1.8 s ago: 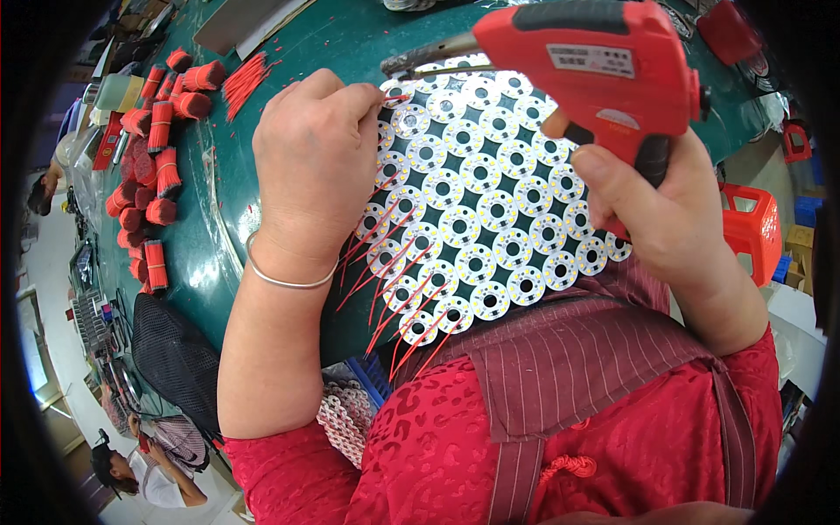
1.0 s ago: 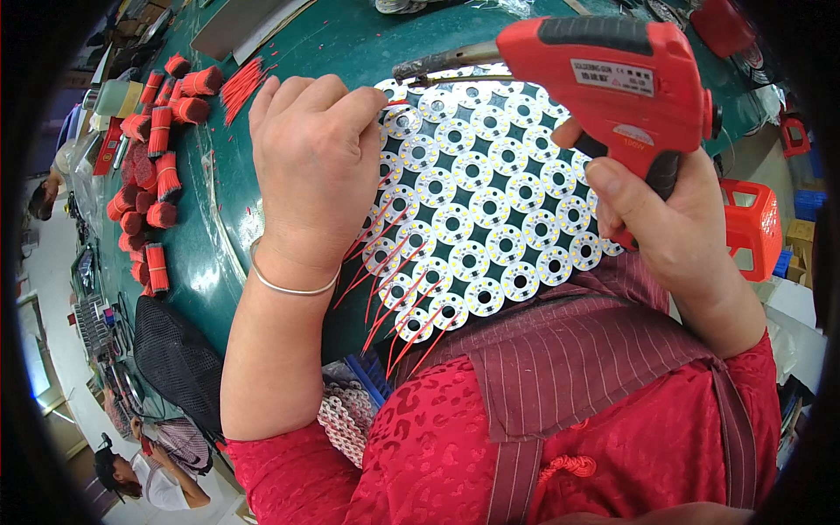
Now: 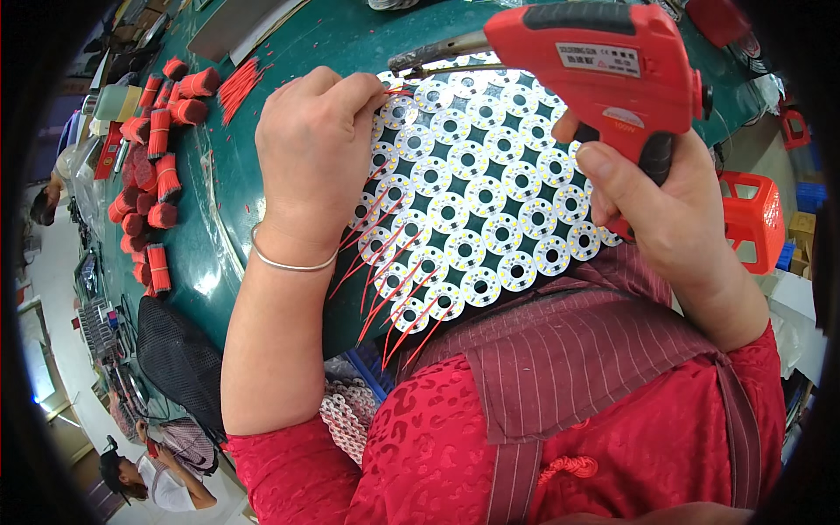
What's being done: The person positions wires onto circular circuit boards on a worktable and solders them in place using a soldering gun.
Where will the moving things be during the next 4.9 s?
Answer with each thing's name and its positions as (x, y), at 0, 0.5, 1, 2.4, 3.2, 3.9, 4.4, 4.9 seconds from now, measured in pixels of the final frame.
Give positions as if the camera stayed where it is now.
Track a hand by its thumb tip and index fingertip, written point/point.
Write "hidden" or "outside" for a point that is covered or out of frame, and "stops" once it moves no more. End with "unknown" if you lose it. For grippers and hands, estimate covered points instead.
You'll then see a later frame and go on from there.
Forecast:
red soldering gun: (597, 71) (585, 72) (579, 73) (631, 103) (615, 100) (609, 105) (606, 105) (591, 108)
short red wire: (395, 91) (396, 94) (396, 93) (384, 110) stops
left hand: (379, 98)/(375, 98) (377, 100)/(376, 98) (377, 101)/(376, 100) (362, 115)/(359, 116) (361, 119)/(368, 112) (364, 123)/(370, 121) (362, 127)/(369, 122) (360, 122)/(369, 115)
right hand: (588, 149)/(573, 112) (580, 150)/(561, 107) (575, 153)/(561, 107) (614, 183)/(593, 143) (604, 177)/(584, 143) (594, 189)/(579, 144) (593, 187)/(578, 150) (580, 191)/(564, 151)

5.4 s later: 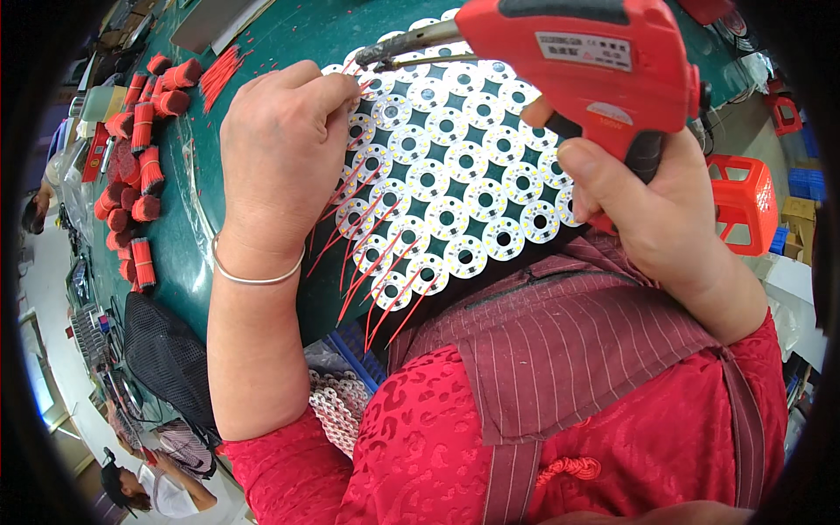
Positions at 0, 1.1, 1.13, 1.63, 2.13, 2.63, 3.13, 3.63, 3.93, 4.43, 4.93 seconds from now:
red soldering gun: (580, 62) (609, 78) (609, 78) (594, 85) (615, 79) (623, 89) (700, 103) (710, 107) (688, 76) (640, 20) (634, 13)
left hand: (337, 97)/(346, 90) (354, 97)/(362, 92) (355, 97)/(362, 92) (355, 97)/(364, 94) (353, 99)/(358, 95) (349, 103)/(353, 103) (337, 111)/(342, 109) (345, 111)/(349, 104) (339, 113)/(347, 107) (333, 117)/(338, 108) (337, 125)/(343, 113)
right hand: (569, 140)/(557, 108) (597, 156)/(581, 124) (596, 158)/(579, 125) (584, 164)/(570, 121) (599, 157)/(584, 127) (609, 172)/(603, 117) (693, 172)/(678, 120) (705, 172)/(685, 133) (688, 136)/(661, 104) (646, 57)/(609, 42) (645, 52)/(605, 29)

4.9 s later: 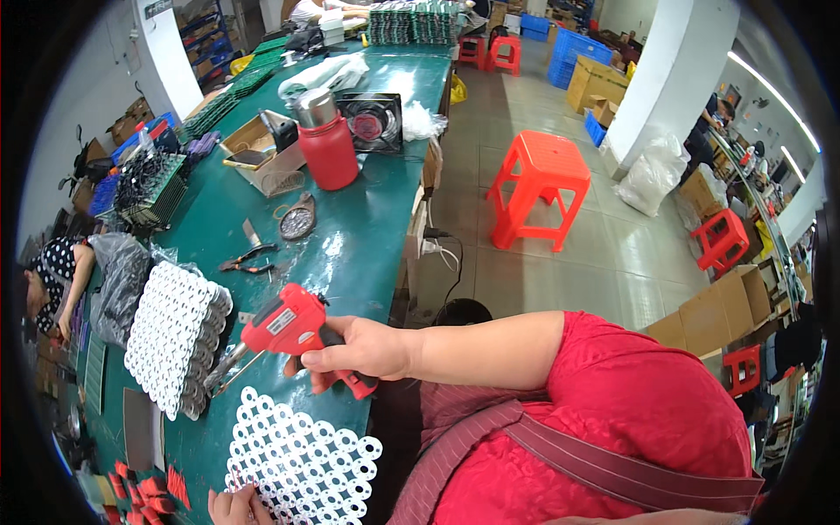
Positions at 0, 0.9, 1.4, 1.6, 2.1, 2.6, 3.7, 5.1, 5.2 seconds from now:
red soldering gun: (286, 327) (295, 295) (307, 278) (305, 278) (303, 280) (303, 278) (311, 264) (315, 316) (320, 354)
short red wire: hidden hidden hidden hidden hidden hidden (234, 487) (266, 491) (264, 490)
left hand: (255, 499)/(251, 493) (237, 500)/(232, 494) (169, 432)/(165, 421) (168, 419)/(165, 407) (157, 419)/(161, 409) (167, 428)/(167, 414) (230, 495)/(226, 493) (265, 498)/(264, 497) (261, 498)/(260, 496)
right hand: (306, 360)/(290, 351) (311, 308)/(284, 317) (328, 280)/(289, 302) (327, 281)/(288, 303) (324, 286)/(283, 306) (322, 285)/(284, 305) (334, 263)/(298, 279) (335, 326)/(306, 331) (342, 385)/(315, 358)

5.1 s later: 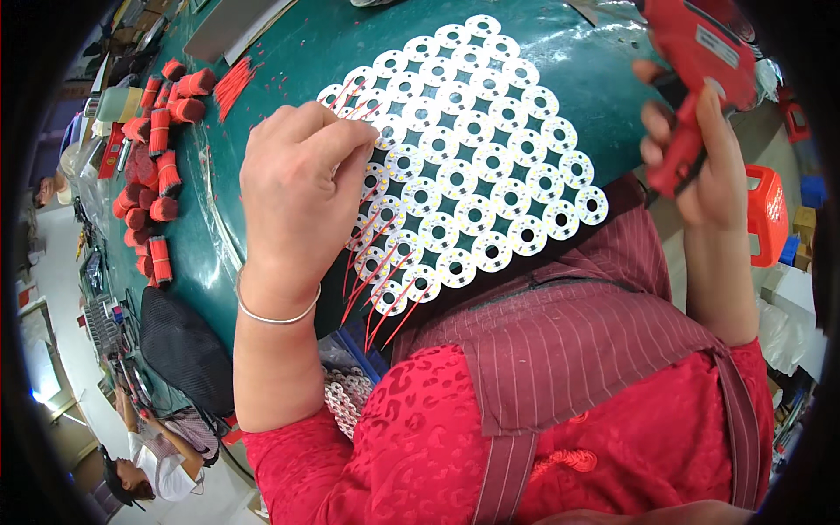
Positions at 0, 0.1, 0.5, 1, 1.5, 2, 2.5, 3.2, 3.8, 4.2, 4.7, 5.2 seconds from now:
red soldering gun: (701, 59) (711, 87) (639, 133) (619, 145) (611, 143) (609, 143) (628, 134) (613, 109) (624, 125) (609, 137) (616, 136) (625, 129)
right hand: (716, 89)/(658, 51) (720, 136)/(661, 76) (617, 201)/(605, 163) (594, 223)/(586, 173) (582, 223)/(575, 168) (588, 217)/(577, 165) (593, 215)/(578, 162) (611, 164)/(580, 148) (609, 187)/(578, 159) (591, 202)/(582, 197) (594, 200)/(575, 181) (596, 202)/(581, 163)

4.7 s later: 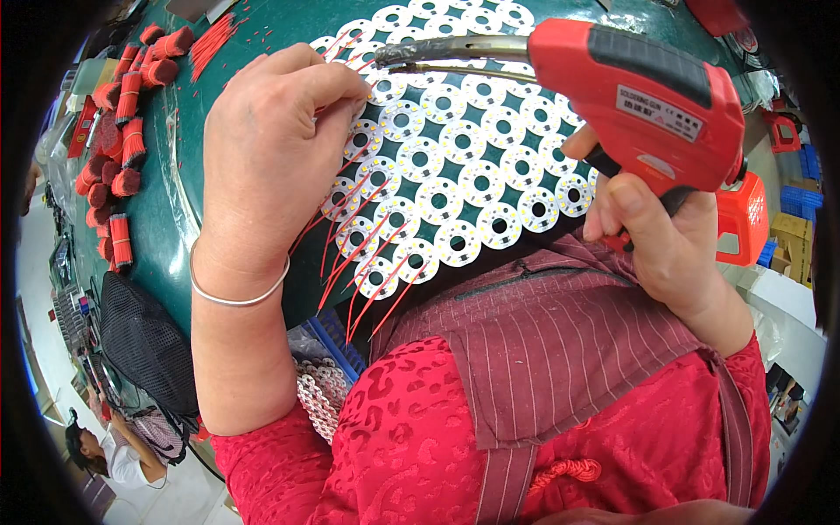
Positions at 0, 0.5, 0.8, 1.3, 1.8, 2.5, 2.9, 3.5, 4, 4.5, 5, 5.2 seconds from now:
red soldering gun: (639, 108) (651, 101) (658, 115) (753, 64) (747, 52) (724, 38) (711, 33) (715, 37) (714, 36) (704, 28) (713, 31) (712, 32)
right hand: (616, 171)/(591, 152) (619, 173)/(603, 132) (630, 178)/(618, 130) (740, 86)/(738, 71) (752, 68)/(722, 37) (730, 58)/(693, 27) (720, 52)/(684, 26) (724, 51)/(692, 27) (719, 45)/(689, 25) (708, 39)/(676, 18) (720, 46)/(686, 24) (720, 47)/(687, 23)

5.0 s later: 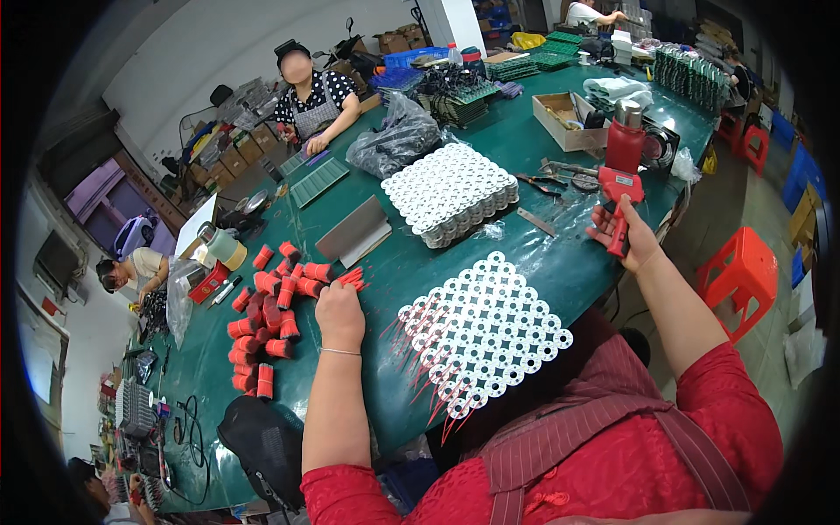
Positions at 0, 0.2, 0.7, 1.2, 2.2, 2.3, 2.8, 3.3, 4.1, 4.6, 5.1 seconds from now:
small bunch of red wires: (352, 280) (352, 280) (352, 280) (352, 280) (355, 281) (354, 281) (357, 285) (376, 292) (448, 320) (533, 355) (441, 231)
left hand: (347, 298)/(349, 296) (346, 297)/(348, 296) (347, 297)/(349, 296) (349, 296)/(351, 295) (345, 293)/(346, 290) (345, 292)/(346, 289) (348, 293)/(351, 288) (368, 297)/(369, 292) (428, 333)/(436, 324) (515, 366)/(520, 360) (439, 245)/(441, 241)

